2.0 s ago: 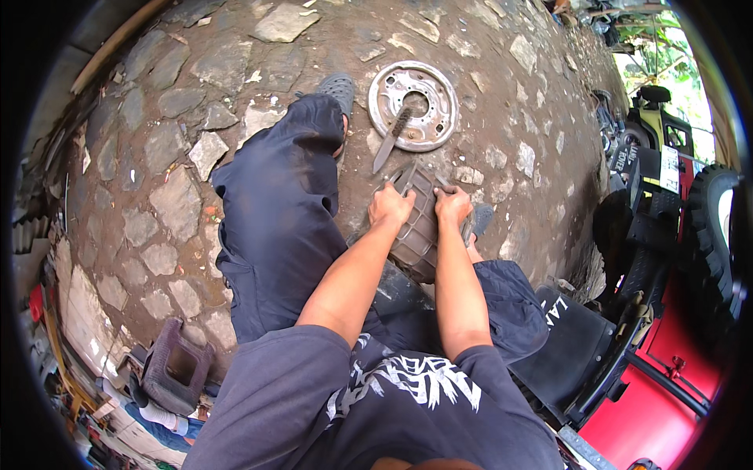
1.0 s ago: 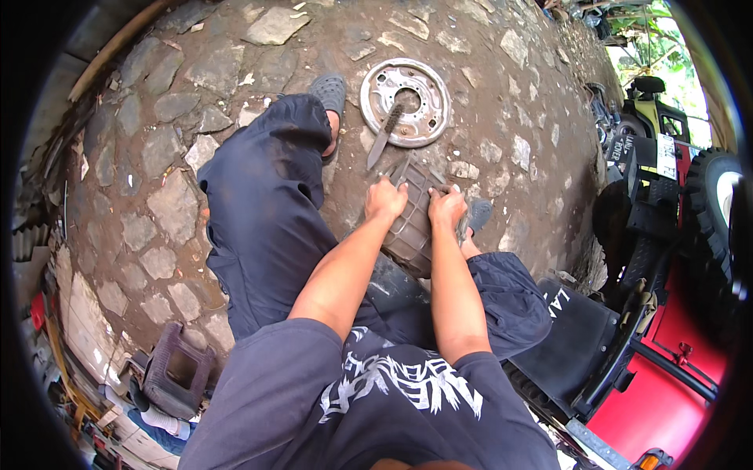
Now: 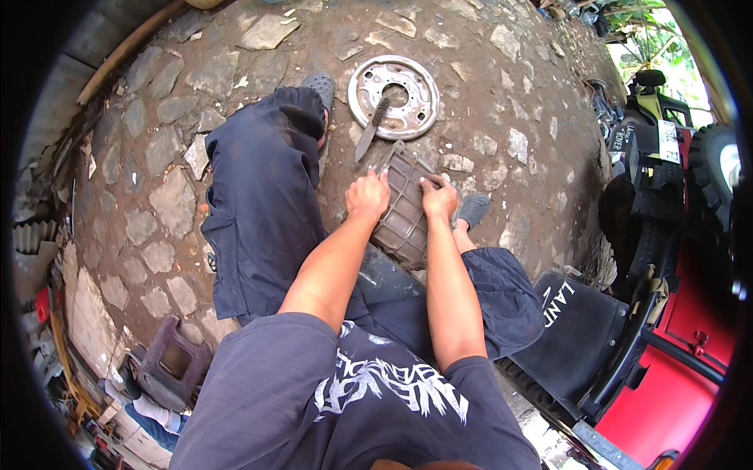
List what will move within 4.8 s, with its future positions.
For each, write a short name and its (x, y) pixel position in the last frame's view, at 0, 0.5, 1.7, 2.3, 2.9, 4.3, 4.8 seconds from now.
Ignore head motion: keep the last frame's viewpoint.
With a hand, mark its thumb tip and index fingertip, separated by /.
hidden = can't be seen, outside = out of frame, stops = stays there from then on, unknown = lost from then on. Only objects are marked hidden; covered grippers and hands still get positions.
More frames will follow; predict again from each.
right hand: (423, 181)/(429, 178) (420, 184)/(429, 178) (420, 182)/(431, 180) (422, 174)/(431, 172) (415, 195)/(419, 187) (411, 193)/(418, 188) (412, 188)/(419, 183)

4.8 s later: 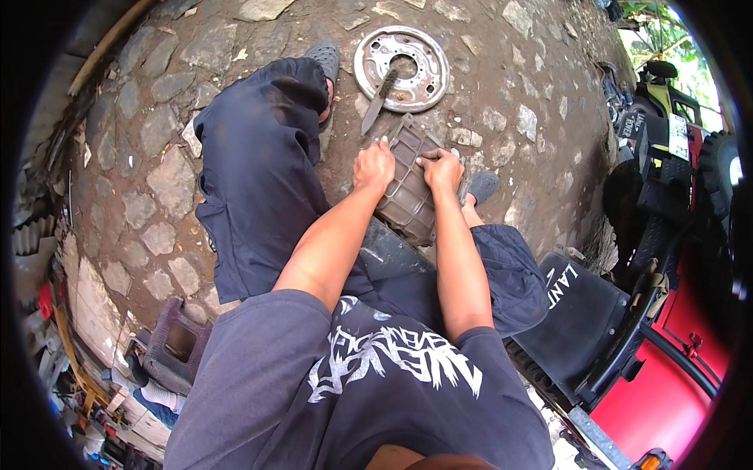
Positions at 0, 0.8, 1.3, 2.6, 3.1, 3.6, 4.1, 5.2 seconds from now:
small piece of reddish-brown sandpaper: (428, 157) (429, 161) (429, 168) (420, 164) (420, 165) (422, 165) (423, 169) (481, 118)
left hand: (384, 139)/(378, 151) (382, 140)/(377, 152) (381, 141)/(377, 153) (380, 139)/(374, 152) (381, 140)/(375, 154) (380, 139)/(373, 155) (380, 138)/(373, 153) (479, 119)/(481, 111)
right hand: (418, 162)/(425, 157) (418, 164)/(426, 160) (417, 170)/(426, 164) (415, 169)/(420, 161) (415, 170)/(421, 162) (417, 170)/(423, 163) (417, 173)/(423, 165) (487, 129)/(492, 122)

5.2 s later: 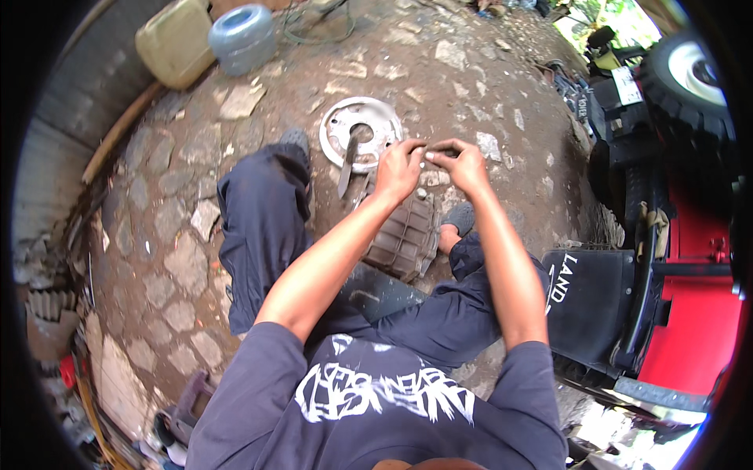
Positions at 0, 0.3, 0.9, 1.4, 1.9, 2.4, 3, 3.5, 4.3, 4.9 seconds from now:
small piece of reddish-brown sandpaper: (426, 152) (490, 108) (500, 115) (491, 130) (495, 128) (498, 133) (498, 131) (505, 127) (500, 130) (495, 129)
left hand: (423, 152)/(425, 146) (482, 105)/(486, 101) (490, 116)/(490, 107) (485, 122)/(483, 116) (486, 126)/(490, 106) (488, 134)/(493, 112) (482, 132)/(490, 109) (483, 126)/(500, 114) (495, 139)/(499, 127) (493, 139)/(489, 130)
right hand: (433, 158)/(438, 152) (492, 110)/(488, 108) (508, 114)/(503, 112) (504, 130)/(504, 125) (498, 132)/(498, 120) (500, 132)/(502, 120) (495, 141)/(501, 116) (501, 133)/(509, 115) (501, 134)/(508, 129) (497, 132)/(490, 124)

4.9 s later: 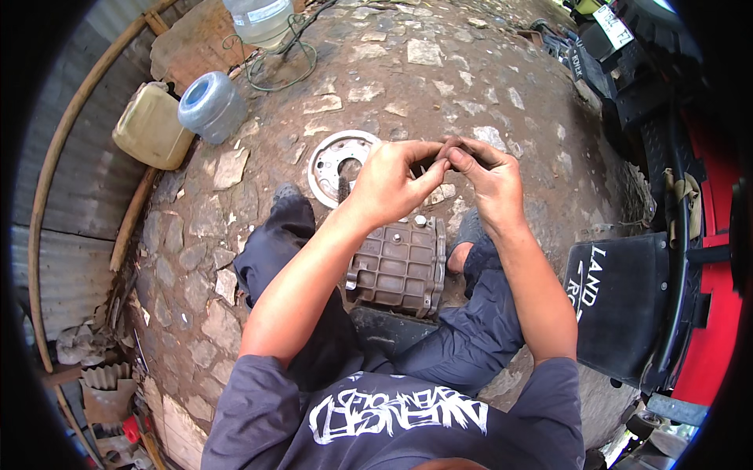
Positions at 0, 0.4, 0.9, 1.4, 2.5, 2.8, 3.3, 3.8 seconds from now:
small piece of reddish-brown sandpaper: (449, 149) (447, 144) (457, 128) (405, 156) (402, 239) stops
left hand: (446, 165)/(443, 151) (445, 156)/(443, 142) (413, 167)/(407, 149) (376, 291)/(371, 277) (359, 239)/(362, 250) stops
right hand: (451, 153)/(444, 143) (454, 146)/(446, 134) (469, 115)/(459, 107) (398, 157)/(395, 148) (397, 242)/(401, 237) stops

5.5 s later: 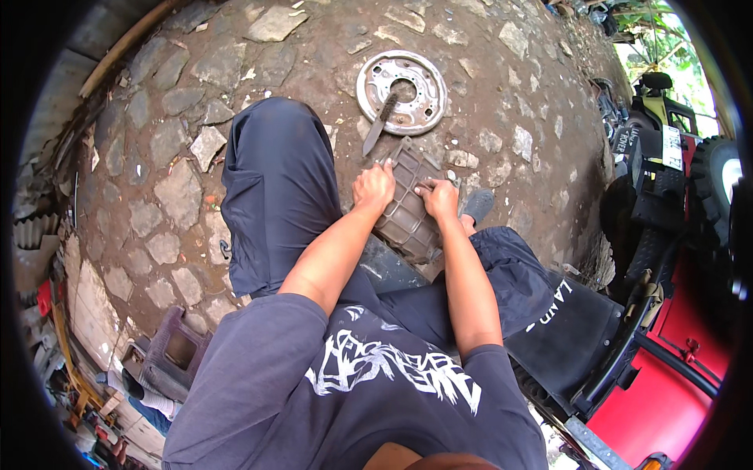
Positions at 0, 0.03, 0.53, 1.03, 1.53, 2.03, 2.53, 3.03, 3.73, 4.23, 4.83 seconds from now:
small piece of reddish-brown sandpaper: (422, 187) (424, 184) (425, 177) (423, 184) (424, 185) (422, 185) (424, 188) (433, 194) (423, 185) (430, 184) (434, 197)
right hand: (419, 185)/(424, 179) (420, 184)/(425, 177) (420, 178)/(425, 173) (422, 188)/(424, 180) (420, 188)/(422, 181) (417, 189)/(419, 181) (420, 192)/(423, 185) (428, 197)/(432, 191) (417, 189)/(420, 182) (427, 188)/(433, 182) (427, 197)/(431, 193)

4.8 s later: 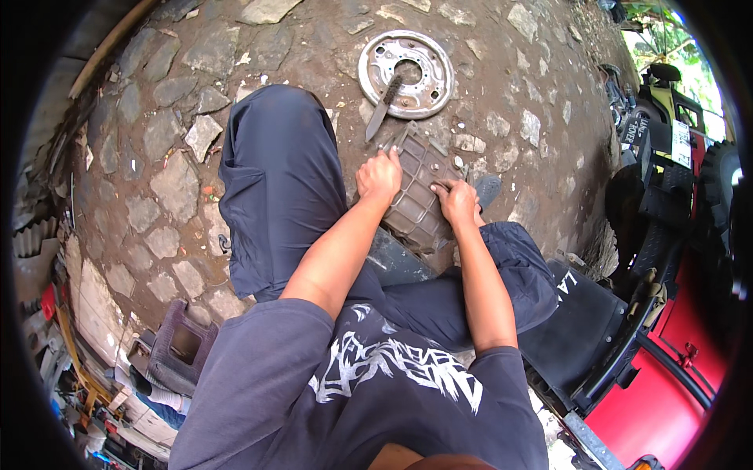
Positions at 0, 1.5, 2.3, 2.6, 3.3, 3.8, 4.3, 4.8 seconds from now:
small piece of reddish-brown sandpaper: (439, 186) (433, 167) (432, 173) (430, 168) (433, 188) (407, 167) (408, 155) (415, 164)
left hand: (392, 147)/(382, 160) (394, 149)/(383, 162) (393, 149)/(383, 162) (393, 146)/(383, 159) (438, 187)/(424, 169) (401, 157)/(397, 152) (413, 167)/(411, 153) (416, 177)/(418, 167)
right hand: (431, 186)/(435, 181) (426, 169)/(433, 163) (425, 176)/(432, 171) (424, 169)/(432, 166) (435, 187)/(439, 186) (419, 185)/(425, 172) (458, 190)/(466, 196) (456, 196)/(446, 198)

